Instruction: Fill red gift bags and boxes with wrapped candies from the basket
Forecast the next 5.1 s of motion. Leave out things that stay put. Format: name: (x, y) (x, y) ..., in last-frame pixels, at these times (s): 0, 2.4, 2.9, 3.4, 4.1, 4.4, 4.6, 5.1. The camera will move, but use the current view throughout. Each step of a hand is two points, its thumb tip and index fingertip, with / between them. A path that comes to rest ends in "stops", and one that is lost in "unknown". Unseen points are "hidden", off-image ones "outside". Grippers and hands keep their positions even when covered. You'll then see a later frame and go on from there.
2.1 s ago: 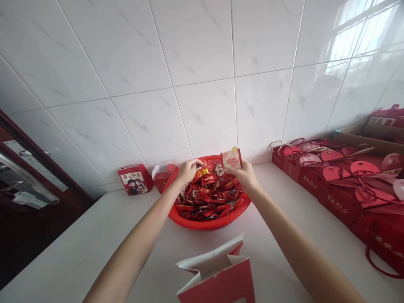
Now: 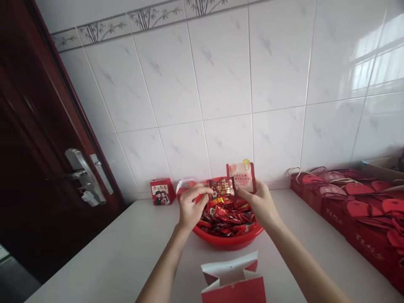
red paper gift box with window: (232, 284) (232, 284) (237, 301) (236, 296) stops
cream and red snack packet: (241, 178) (222, 244) (227, 257) (228, 258) (226, 254) (225, 256) (226, 259) (227, 256)
dark red snack packet with gold lettering: (222, 188) outside outside outside outside outside stops
left hand: (208, 191)/(212, 195) outside outside outside outside outside outside outside
right hand: (233, 186)/(234, 183) (233, 240)/(235, 243) (236, 240)/(242, 259) (232, 242)/(252, 263) (225, 247)/(246, 263) (227, 251)/(248, 272) (238, 246)/(253, 275) (242, 254)/(231, 264)

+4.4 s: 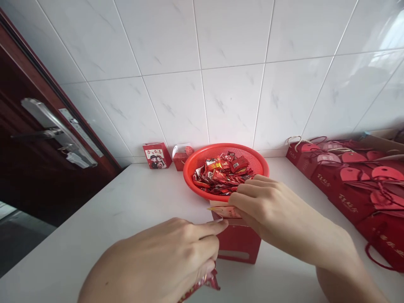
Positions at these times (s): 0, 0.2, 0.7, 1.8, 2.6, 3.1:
dark red snack packet with gold lettering: (201, 284) (200, 286) (200, 285) (210, 277) (202, 283) (199, 284)
left hand: (214, 257)/(206, 290) (214, 255)/(205, 288) (214, 258)/(205, 292) (220, 269)/(207, 287) (219, 255)/(209, 285) (216, 254)/(207, 286)
right hand: (230, 207)/(251, 223) (242, 203)/(255, 226) (243, 209)/(232, 217) (247, 206)/(244, 218) (231, 202)/(241, 214) (241, 203)/(244, 218)

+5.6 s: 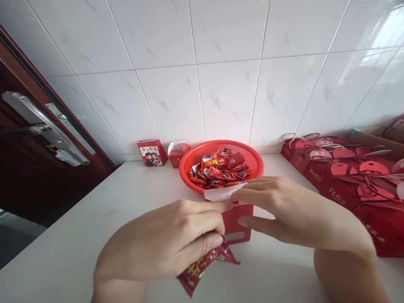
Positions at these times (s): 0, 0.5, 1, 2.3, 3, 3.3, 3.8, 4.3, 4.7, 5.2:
red paper gift box with window: (234, 220) (230, 223) (230, 223) hidden (229, 217) (227, 218) (227, 216) (225, 213) (224, 213) (223, 217)
dark red snack packet with gold lettering: (198, 268) (212, 205) (193, 222) hidden (195, 221) (197, 220) (196, 218) (196, 217) (197, 213) (197, 185)
small red candy with white label: (227, 254) (229, 188) (239, 179) (236, 182) (229, 204) (227, 210) hidden hidden hidden hidden
left hand: (220, 232)/(216, 251) (221, 175)/(223, 184) (210, 188)/(216, 203) unknown
right hand: (241, 213)/(232, 207) (232, 190)/(223, 187) (243, 184)/(239, 183) (245, 182)/(228, 180) (238, 196)/(228, 205) (232, 206)/(228, 212) (227, 208)/(220, 217) unknown

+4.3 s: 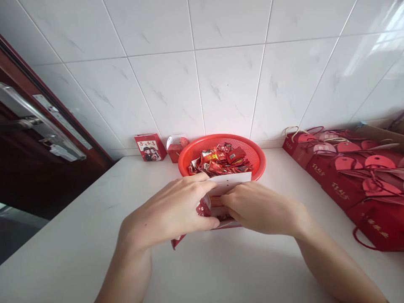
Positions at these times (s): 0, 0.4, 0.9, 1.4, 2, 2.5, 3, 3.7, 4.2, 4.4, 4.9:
dark red snack packet with gold lettering: (196, 214) (196, 210) (197, 181) (203, 174) (211, 165) (213, 167) (211, 166) (213, 166) (211, 161) stops
left hand: (214, 216)/(219, 202) (218, 210)/(222, 200) (216, 160)/(217, 169) (208, 148)/(202, 171) (208, 145)/(191, 172) (219, 158)/(216, 165) (217, 153)/(210, 170) (217, 153)/(211, 168) (215, 148)/(213, 159) (215, 150)/(213, 159) (210, 142)/(208, 160)

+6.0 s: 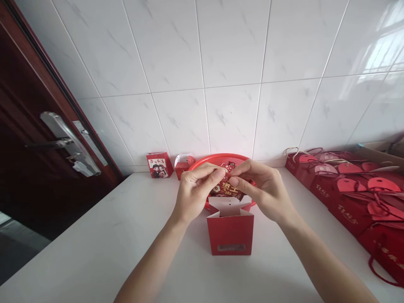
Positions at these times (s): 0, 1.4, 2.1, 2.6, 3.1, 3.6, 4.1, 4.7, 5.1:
red paper gift box with window: (230, 231) (230, 231) (230, 231) (230, 231) (231, 231) (230, 235) (230, 240) (228, 231) (230, 233)
dark red snack packet with gold lettering: (226, 186) (233, 171) (231, 175) (229, 180) (228, 193) (222, 210) (229, 233) (225, 232) hidden
left hand: (225, 169)/(228, 180) (220, 168)/(213, 186) (227, 171)/(228, 169) (227, 179)/(219, 157) (228, 211)/(227, 207) (226, 223)/(228, 207) (229, 248)/(229, 236) (224, 237)/(235, 208) (225, 223)/(233, 212)
right hand: (229, 179)/(232, 182) (236, 185)/(232, 172) (232, 189)/(228, 168) (234, 180)/(233, 178) (236, 196)/(223, 189) (233, 206)/(222, 209) (233, 226)/(230, 234) (228, 222)/(226, 232) (234, 215)/(222, 221)

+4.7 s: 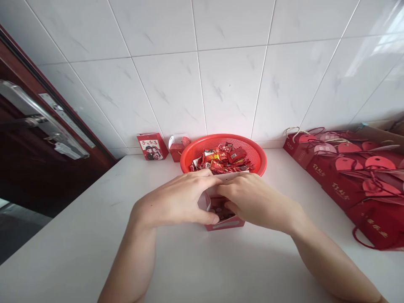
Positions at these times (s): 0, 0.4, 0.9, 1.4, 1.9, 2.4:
red paper gift box with window: (225, 210) (227, 212) (226, 206) (226, 205) (237, 201) (242, 198)
left hand: (220, 215)/(232, 188) (221, 203)/(229, 191) (209, 191)/(219, 191) (213, 187)/(219, 182) (212, 159)/(220, 156) (213, 172)/(222, 166)
right hand: (225, 201)/(223, 210) (231, 194)/(219, 201) (241, 189)/(243, 181) (240, 181)/(245, 181) (251, 145)/(248, 156) (246, 155)/(242, 157)

